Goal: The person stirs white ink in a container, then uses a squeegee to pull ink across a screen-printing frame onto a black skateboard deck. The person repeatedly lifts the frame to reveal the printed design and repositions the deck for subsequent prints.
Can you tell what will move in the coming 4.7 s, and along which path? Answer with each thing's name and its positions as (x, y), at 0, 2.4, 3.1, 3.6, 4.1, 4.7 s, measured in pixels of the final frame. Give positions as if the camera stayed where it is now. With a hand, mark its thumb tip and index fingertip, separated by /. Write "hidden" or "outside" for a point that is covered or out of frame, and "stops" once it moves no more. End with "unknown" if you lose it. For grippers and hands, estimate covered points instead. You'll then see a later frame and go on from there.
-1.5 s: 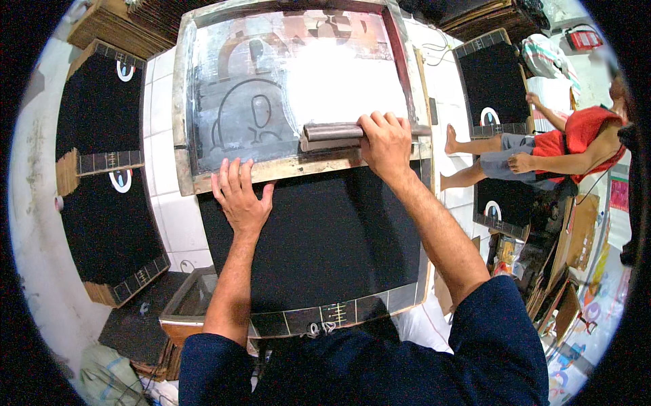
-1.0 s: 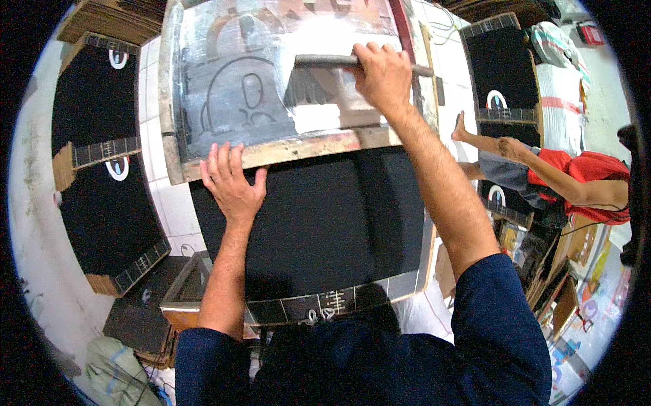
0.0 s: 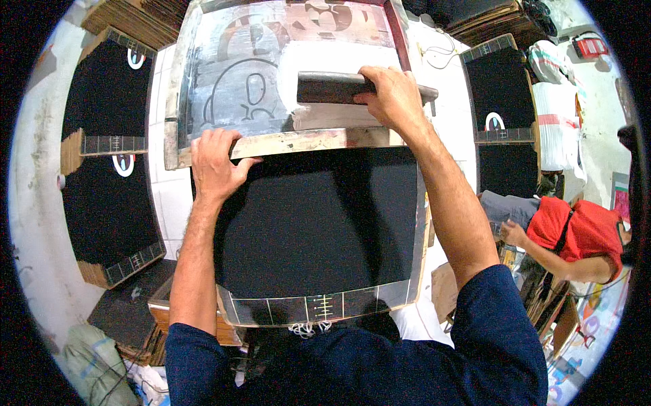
wooden screen-printing frame: (293, 67) hidden hidden hidden hidden outside
board with black printed fabric: hidden hidden hidden hidden (206, 148) (85, 270)

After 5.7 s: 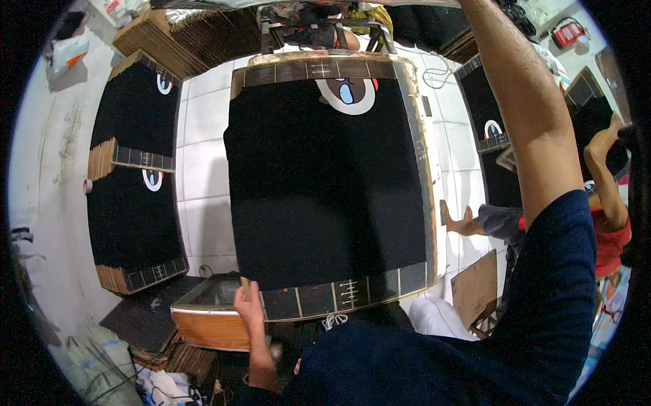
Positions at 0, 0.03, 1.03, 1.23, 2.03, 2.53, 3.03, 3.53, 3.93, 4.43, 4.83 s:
squeegee with dark handle: hidden hidden hidden hidden (374, 112) (364, 61) (370, 89) (375, 120) (377, 118) (364, 63) (376, 122)
wooden screen-printing frame: (305, 3) (304, 3) outside outside (327, 74) (321, 82) (324, 82) (326, 87) (329, 80) (323, 83) (329, 85)
board with black printed fabric: (331, 183) (333, 181) (337, 175) (339, 174) (342, 166) stops
left hand: (252, 285)/(250, 289) (259, 285)/(253, 287) (268, 280)/(248, 283) (271, 278)/(248, 279) (268, 144)/(269, 154) (296, 164)/(283, 140) (294, 164)/(284, 138) (293, 162)/(284, 137) stops
right hand: outside outside outside outside (364, 115)/(372, 107) (363, 64)/(361, 59) (373, 90)/(369, 83) (377, 116)/(373, 111) (379, 118)/(375, 112) (364, 66)/(360, 60) (378, 121)/(374, 114)

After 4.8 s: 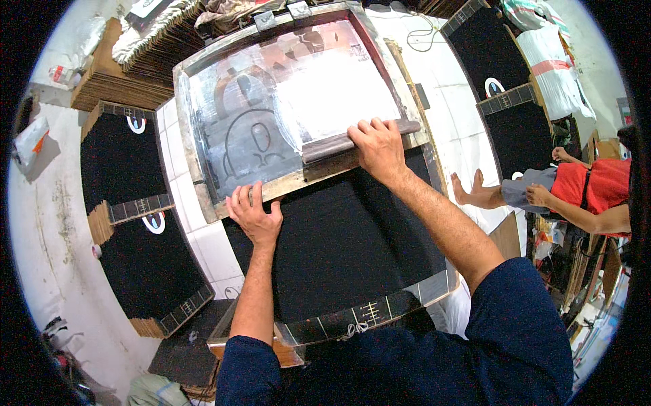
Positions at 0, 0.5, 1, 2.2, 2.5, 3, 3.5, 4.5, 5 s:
squeegee with dark handle: (359, 141) (358, 133) (346, 103) hidden hidden outside outside outside hidden
wooden screen-printing frame: (295, 104) (301, 102) (293, 100) (198, 33) outside outside (249, 7) (202, 24) (220, 50)
board with black printed fabric: hidden hidden hidden hidden hidden hidden (241, 198) (195, 311) (306, 202)
left hand: (274, 199)/(258, 182) (272, 197)/(254, 183) (276, 199)/(256, 185) (158, 175)/(109, 185) (272, 279)/(270, 282) (282, 277)/(274, 269) (257, 272)/(258, 272) outside (255, 325)/(264, 325)
right hand: (361, 139)/(354, 133) (362, 128)/(353, 124) (347, 108)/(339, 94) outside unknown

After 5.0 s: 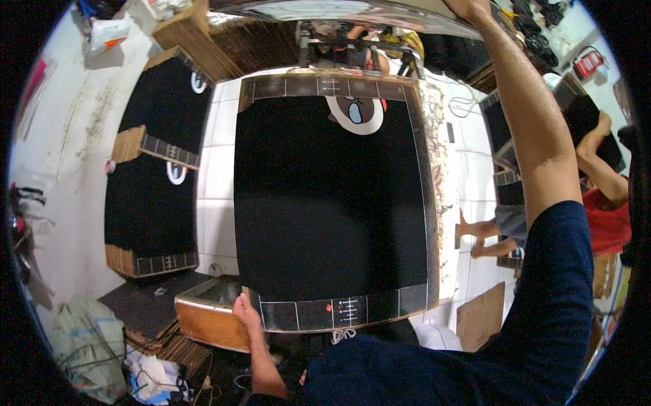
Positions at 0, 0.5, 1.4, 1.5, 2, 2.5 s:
squeegee with dark handle: hidden hidden hidden hidden (416, 100) (404, 115)
wooden screen-printing frame: (351, 12) (335, 8) (345, 48) (346, 53) (352, 76) (361, 84)
board with black printed fabric: (334, 198) (354, 202) (351, 204) (353, 202) stops
left hand: (240, 293)/(249, 298) (261, 284)/(257, 289) (269, 287)/(252, 287) (268, 285)/(250, 284) (237, 110)/(259, 107) (336, 159)/(314, 135)
right hand: outside outside outside outside (391, 100)/(416, 84) (399, 119)/(401, 111)

